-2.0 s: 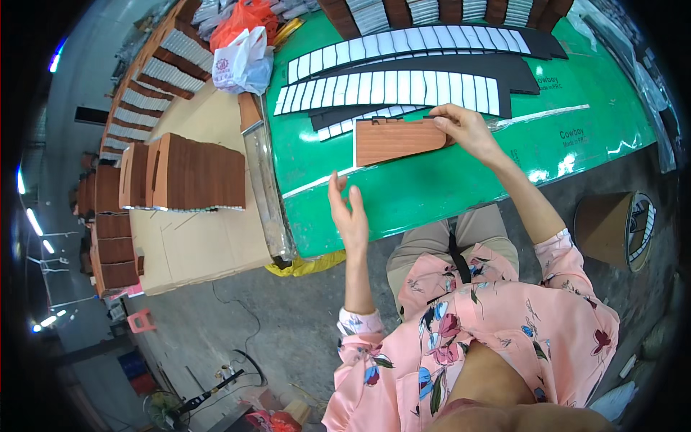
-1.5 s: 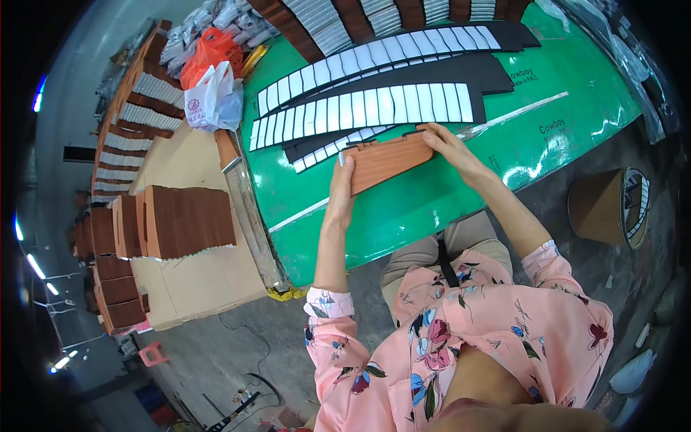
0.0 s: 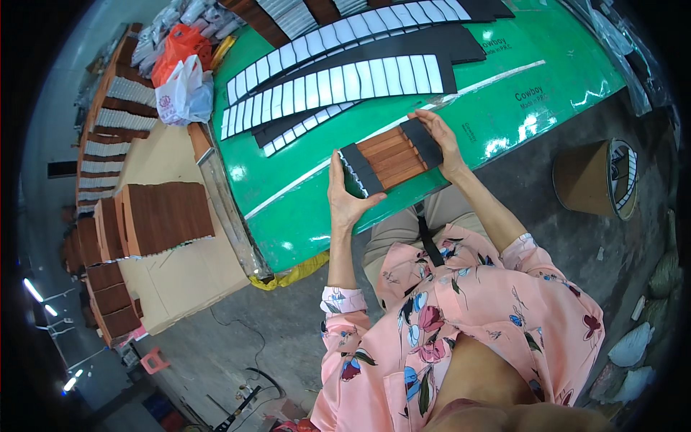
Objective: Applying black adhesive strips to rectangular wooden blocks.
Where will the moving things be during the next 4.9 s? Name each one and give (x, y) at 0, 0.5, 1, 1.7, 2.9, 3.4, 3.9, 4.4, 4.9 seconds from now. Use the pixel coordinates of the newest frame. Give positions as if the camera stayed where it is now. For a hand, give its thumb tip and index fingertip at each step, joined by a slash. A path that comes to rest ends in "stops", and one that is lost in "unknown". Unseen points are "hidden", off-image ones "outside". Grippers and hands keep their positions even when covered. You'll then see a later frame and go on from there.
stack of wood-grain blocks with black strips: (390, 158) (384, 154) (387, 156) (379, 157) (392, 150) (394, 148) (375, 153) (383, 158) (381, 170)
left hand: (387, 198)/(331, 151) (386, 196)/(328, 150) (386, 194)/(333, 154) (386, 191)/(334, 151) (383, 183)/(346, 151) (380, 182)/(345, 151) (382, 189)/(331, 151) (379, 193)/(327, 150) (376, 240)/(307, 183)
right hand: (435, 122)/(416, 110) (408, 122)/(410, 80) (394, 119)/(402, 73) (377, 141)/(381, 97) (317, 186)/(315, 134) (325, 186)/(321, 143) (376, 186)/(355, 121) (409, 171)/(369, 137) (406, 217)/(390, 134)

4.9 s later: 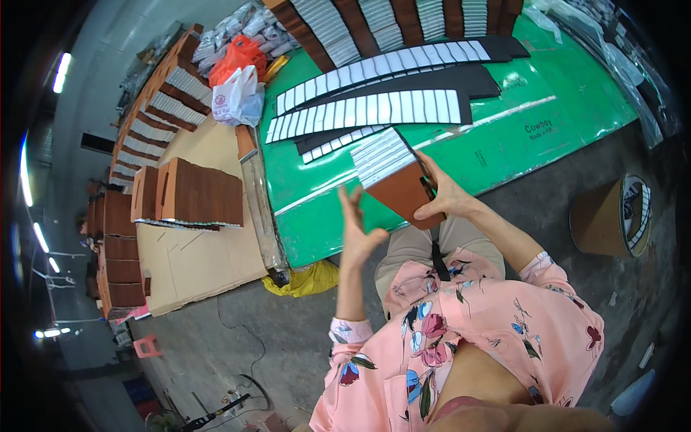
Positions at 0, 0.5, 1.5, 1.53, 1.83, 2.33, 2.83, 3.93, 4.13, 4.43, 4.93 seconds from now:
stack of wood-grain blocks with black strips: (398, 180) (376, 187) (327, 166) (327, 168) (330, 188) (320, 196) (314, 173) (351, 193) (349, 191) (295, 159) (283, 66)
left hand: (386, 234)/(335, 186) (401, 228)/(361, 192) (308, 191)/(307, 177) (301, 190)/(302, 176) (288, 193)/(289, 166) (327, 231)/(292, 178) (329, 213)/(346, 212) (348, 225)/(332, 196) (348, 221)/(329, 197) (296, 186)/(294, 172) (274, 78)/(282, 78)
right hand: (415, 221)/(410, 153) (395, 211)/(389, 174) (342, 173)/(344, 158) (340, 176)/(342, 160) (349, 201)/(342, 171) (365, 216)/(335, 178) (355, 174)/(350, 177) (367, 204)/(361, 172) (367, 199)/(361, 170) (393, 186)/(385, 171) (400, 190)/(394, 186)

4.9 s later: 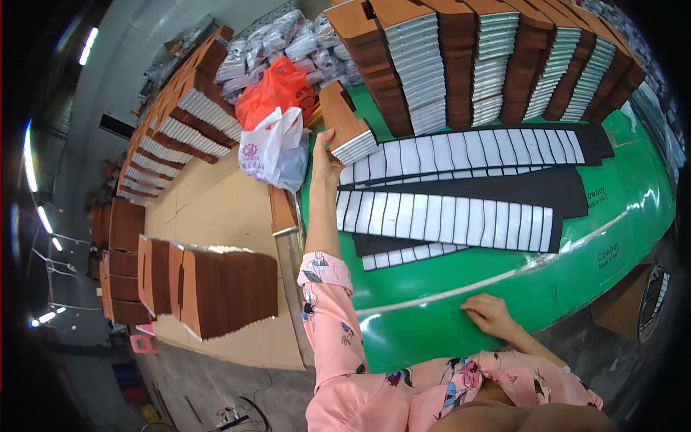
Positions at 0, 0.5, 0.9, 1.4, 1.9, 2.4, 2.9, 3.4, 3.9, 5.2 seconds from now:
stack of wood-grain blocks with black strips: (345, 122) (351, 108) (360, 112) (361, 119) stops
single wood-grain block: (189, 291) (189, 291) (189, 291) (189, 291) (189, 291) (193, 271) (483, 328) (498, 302) (504, 301) (511, 291)
left hand: (329, 132)/(338, 128) (338, 113)/(341, 114) (347, 117)/(352, 120) (338, 131)/(330, 127) (300, 280)/(285, 264) (210, 285)/(177, 268) (451, 336)/(476, 324) (471, 312)/(466, 299) (477, 313)/(471, 301) (491, 272)/(487, 251)
right hand: (469, 313)/(465, 308) (471, 317)/(465, 312) (471, 317)/(465, 311) (466, 311)/(461, 308) (473, 298)/(470, 296) (486, 296)/(477, 295) (499, 310)/(497, 297) (533, 277)/(539, 258) (540, 209)/(548, 195) (540, 218)/(534, 214)

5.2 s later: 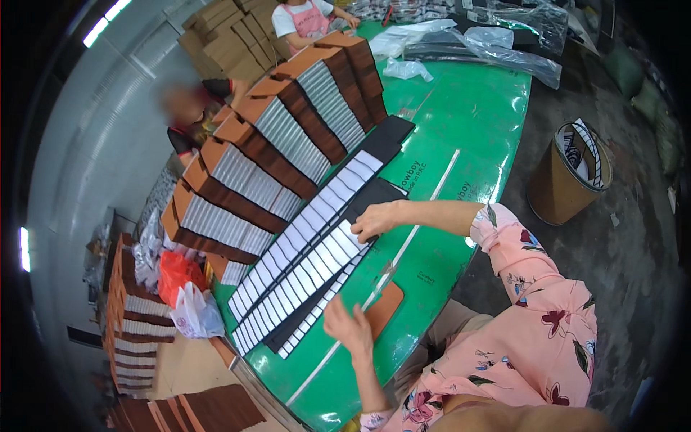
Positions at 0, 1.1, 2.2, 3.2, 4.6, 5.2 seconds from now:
small black adhesive strip: hidden (371, 230) (371, 232) (380, 263) (390, 344) (396, 311)
left hand: (358, 306)/(338, 297) (369, 261)/(355, 242) unknown
right hand: (375, 238)/(366, 241) (377, 235)/(363, 231) (378, 236)/(368, 232) (385, 261)/(378, 246) (400, 341)/(393, 339) (401, 318)/(398, 307)

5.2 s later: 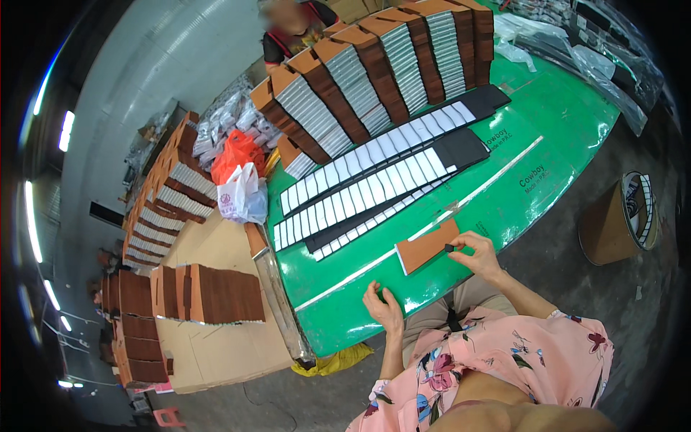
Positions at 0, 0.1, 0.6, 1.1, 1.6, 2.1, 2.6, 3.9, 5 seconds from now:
small black adhesive strip: (449, 248) (446, 248) (436, 249) (447, 233) (427, 253) (430, 272) (451, 214) (417, 268) (417, 268)
left hand: (385, 291)/(374, 282) (386, 291)/(376, 282) (387, 292)/(380, 284) (388, 287)/(382, 279) (418, 277)/(408, 266) (431, 278)/(422, 275) (404, 255)/(394, 249) (419, 273)/(411, 267) unknown
right hand: (451, 257)/(453, 245) (447, 257)/(449, 246) (438, 257)/(439, 247) (447, 243)/(446, 234) (435, 259)/(431, 249) (439, 273)/(436, 266) (451, 223)/(453, 215) (426, 268)/(422, 260) unknown

